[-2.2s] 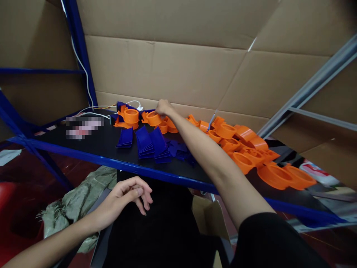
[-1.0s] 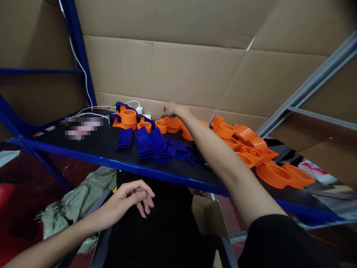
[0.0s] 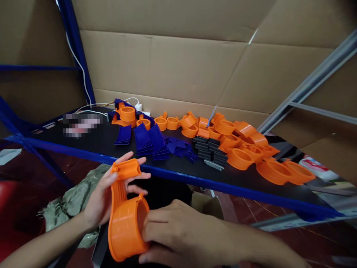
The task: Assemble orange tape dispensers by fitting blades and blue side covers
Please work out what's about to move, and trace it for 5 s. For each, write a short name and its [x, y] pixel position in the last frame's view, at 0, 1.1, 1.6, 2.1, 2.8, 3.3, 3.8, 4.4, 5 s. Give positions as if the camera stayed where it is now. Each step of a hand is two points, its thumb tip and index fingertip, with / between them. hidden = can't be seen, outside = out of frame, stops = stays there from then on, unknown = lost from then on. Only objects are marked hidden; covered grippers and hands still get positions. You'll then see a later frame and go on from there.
orange tape dispenser body: [127, 212] [139, 219] [138, 219] [138, 219] [148, 226] [147, 227] [141, 225] [148, 223] [144, 224]
serrated metal blade: hidden hidden hidden [218, 166] [166, 186] [157, 184] [157, 181] [157, 179] [152, 177]
black roller: hidden hidden hidden hidden hidden hidden [223, 153] [213, 161] [149, 183]
left hand: [119, 168]/[133, 155] [146, 182]/[154, 176] [146, 182]/[154, 177] [148, 182]/[156, 178] [156, 193]/[162, 185] [156, 192]/[162, 189] [153, 184]/[159, 182] [152, 184]/[158, 181] [152, 186]/[156, 179]
right hand: [143, 262]/[149, 246] [223, 166]/[221, 168] [227, 169]/[223, 167] [224, 166]/[225, 167] [173, 188]/[173, 188] [163, 186]/[163, 187] [221, 154]/[218, 150] [209, 167]/[205, 161] [160, 189]/[154, 185]

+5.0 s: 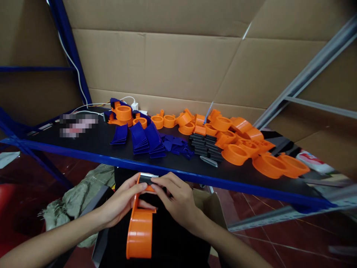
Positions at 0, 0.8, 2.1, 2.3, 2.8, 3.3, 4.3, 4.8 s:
orange tape dispenser body: [141, 220] [126, 222] [142, 213] [142, 213] [140, 216] [139, 223] [140, 230] [162, 225]
serrated metal blade: [148, 174] [144, 175] [141, 173] [140, 172] [141, 172] [143, 175] [143, 183] [148, 175]
black roller: [146, 180] [142, 181] [141, 179] [140, 178] [140, 177] [142, 181] [142, 190] [149, 181]
small blue side cover: hidden [178, 140] [152, 179] [151, 178] [149, 181] [151, 185] [153, 197] [161, 182]
left hand: [148, 183]/[153, 176] [141, 172]/[149, 178] [148, 183]/[147, 174] [148, 184]/[147, 175] [147, 181]/[146, 177] [149, 185]/[149, 179] [150, 195]/[151, 185] [143, 190]/[152, 172]
right hand: [157, 186]/[151, 183] [180, 143]/[177, 136] [151, 174]/[154, 185] [150, 171]/[153, 182] [149, 177]/[150, 180] [157, 193]/[151, 177] [161, 203]/[154, 190] [163, 189]/[157, 175]

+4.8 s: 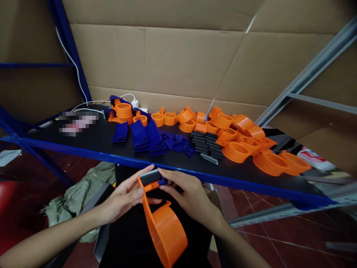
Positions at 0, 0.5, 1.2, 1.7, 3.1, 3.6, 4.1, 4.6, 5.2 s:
orange tape dispenser body: [162, 222] [148, 205] [138, 197] [137, 198] [137, 195] [136, 195] [134, 210] [139, 201] [139, 201]
serrated metal blade: [148, 172] [139, 166] [127, 159] [129, 161] hidden hidden hidden hidden hidden
black roller: [150, 179] [144, 174] hidden hidden hidden hidden hidden hidden hidden
small blue side cover: [162, 179] [150, 175] [120, 166] [122, 169] [124, 169] [123, 168] [120, 174] [124, 173] [126, 173]
long blue cover plate: [120, 131] [120, 131] [120, 131] [119, 132] [146, 174] [156, 189] [151, 186] stops
left hand: [144, 187]/[153, 170] [143, 184]/[145, 164] [122, 164]/[140, 163] [128, 170]/[139, 165] [130, 166]/[135, 158] [131, 166]/[139, 163] [129, 172]/[145, 174] [130, 168]/[137, 159] [131, 168]/[138, 159]
right hand: [163, 186]/[157, 172] [151, 207]/[151, 201] [140, 142]/[135, 140] [128, 129]/[125, 133] [137, 179]/[136, 154] [149, 164]/[145, 162] [160, 166]/[170, 178] [156, 174]/[161, 186] [156, 175]/[151, 182]

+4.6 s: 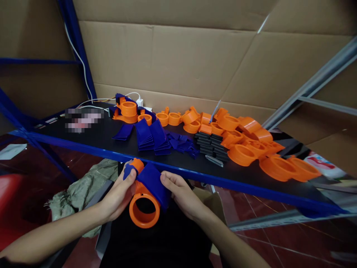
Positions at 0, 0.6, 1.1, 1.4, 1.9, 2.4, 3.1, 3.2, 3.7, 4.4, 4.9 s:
orange tape dispenser body: [143, 199] [143, 200] [145, 198] [142, 198] [142, 219] [142, 221] [146, 226] [142, 217] [145, 221] [146, 180] [152, 97]
serrated metal blade: hidden hidden [133, 169] [131, 196] [128, 219] [130, 220] [132, 219] [128, 212] [133, 217] [113, 155] hidden
small blue side cover: [129, 171] [130, 171] [136, 183] [137, 217] [128, 247] [128, 247] [134, 253] [131, 243] [134, 245] [116, 169] [151, 87]
long blue cover plate: [155, 184] [156, 186] [157, 187] [158, 201] [158, 215] [157, 219] [170, 243] [165, 230] [163, 227] [148, 166] [157, 90]
left hand: [135, 167]/[141, 158] [136, 167]/[142, 158] [146, 188]/[140, 169] [149, 223]/[143, 178] [143, 250]/[144, 195] [139, 253]/[149, 195] outside/[154, 201] [141, 266]/[148, 195] [144, 267]/[153, 194] [128, 168]/[126, 149] [137, 166]/[147, 164]
right hand: [161, 173]/[165, 186] [161, 175]/[156, 181] [161, 177]/[159, 187] [158, 197]/[156, 184] [159, 212]/[163, 197] [159, 215]/[162, 199] [176, 193]/[165, 201] [178, 207]/[165, 203] [165, 212]/[167, 202] [159, 180]/[150, 163] [157, 96]/[158, 99]

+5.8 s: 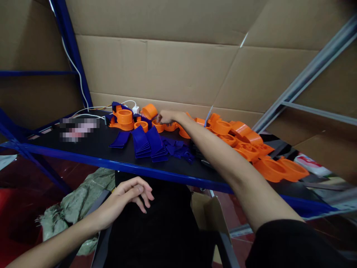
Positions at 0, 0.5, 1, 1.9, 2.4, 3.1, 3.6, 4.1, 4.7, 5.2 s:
orange tape dispenser body: [158, 125] [158, 118] [169, 95] [143, 209] [138, 221] [144, 227] [145, 229] [151, 236] [148, 233] [148, 233]
serrated metal blade: hidden hidden hidden hidden [208, 163] [188, 180] [166, 186] [158, 189] [159, 185] [158, 184]
left hand: [145, 185]/[152, 189] [146, 187]/[154, 192] [149, 189]/[155, 196] [134, 179]/[147, 169] [148, 185]/[155, 186] [156, 191]/[160, 192] [157, 193]/[162, 193] [159, 199]/[165, 197] [156, 191]/[163, 192] [156, 191]/[163, 191]
right hand: [161, 124]/[159, 122] [164, 122]/[162, 120] [175, 101]/[174, 100] [159, 245]/[148, 240] [207, 162]/[206, 158] [192, 181]/[191, 181] [172, 187]/[173, 189] [162, 192]/[164, 194] [196, 147]/[194, 143] [195, 149]/[190, 145]

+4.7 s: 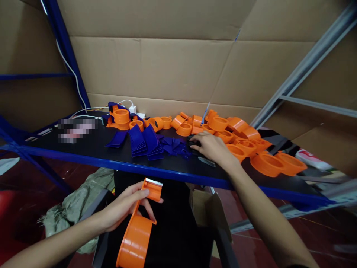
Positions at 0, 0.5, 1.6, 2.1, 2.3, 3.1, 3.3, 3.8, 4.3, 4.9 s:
orange tape dispenser body: [138, 227] [138, 227] [146, 220] [140, 222] [131, 219] [131, 219] [132, 217] [133, 220] [134, 223] [125, 227]
serrated metal blade: [154, 182] [153, 181] [146, 175] [144, 177] [139, 173] [138, 172] [139, 173] [142, 174] [143, 177] [140, 174]
black roller: [194, 141] [191, 144] [146, 181] [142, 182] [139, 178] [138, 178] [139, 177] [142, 179] [143, 182] [141, 180]
small blue side cover: hidden hidden hidden hidden hidden [182, 150] [179, 154] [178, 158] [157, 186] [156, 184]
left hand: [150, 188]/[158, 189] [151, 188]/[158, 188] [146, 187]/[150, 183] [145, 185]/[150, 184] [141, 177]/[147, 186] [140, 177]/[146, 180] [142, 178]/[149, 179] [144, 179]/[152, 181] [146, 182]/[148, 181] [138, 176]/[151, 188]
right hand: [192, 144]/[190, 140] [189, 146]/[185, 142] [158, 182]/[154, 181] [157, 192]/[148, 192] [168, 159]/[165, 155] [179, 148]/[178, 149] [179, 151]/[179, 152] [174, 156]/[174, 159] [159, 184]/[160, 188] [156, 191]/[150, 174]

